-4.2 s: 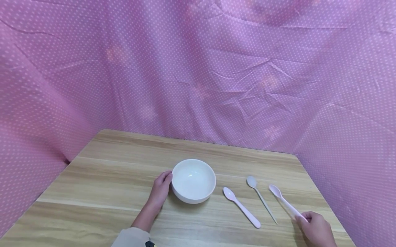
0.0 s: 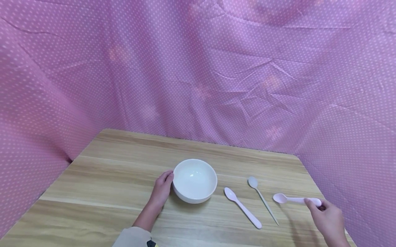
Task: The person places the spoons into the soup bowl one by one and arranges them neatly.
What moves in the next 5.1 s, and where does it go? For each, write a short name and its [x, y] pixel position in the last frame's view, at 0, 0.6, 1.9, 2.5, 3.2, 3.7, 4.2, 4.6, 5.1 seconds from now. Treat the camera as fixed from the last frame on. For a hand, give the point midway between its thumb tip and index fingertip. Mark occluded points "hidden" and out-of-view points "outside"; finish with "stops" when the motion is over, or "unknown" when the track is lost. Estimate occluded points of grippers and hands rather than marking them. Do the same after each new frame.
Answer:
pale pink plastic spoon: [297, 200] [297, 198] [293, 197] [289, 195] [287, 193] [285, 191] [282, 189] [279, 188] [276, 187]
right hand: [308, 201] [309, 198] [304, 195] [300, 192] [299, 190] [297, 188] [293, 186] [288, 185] [286, 184]

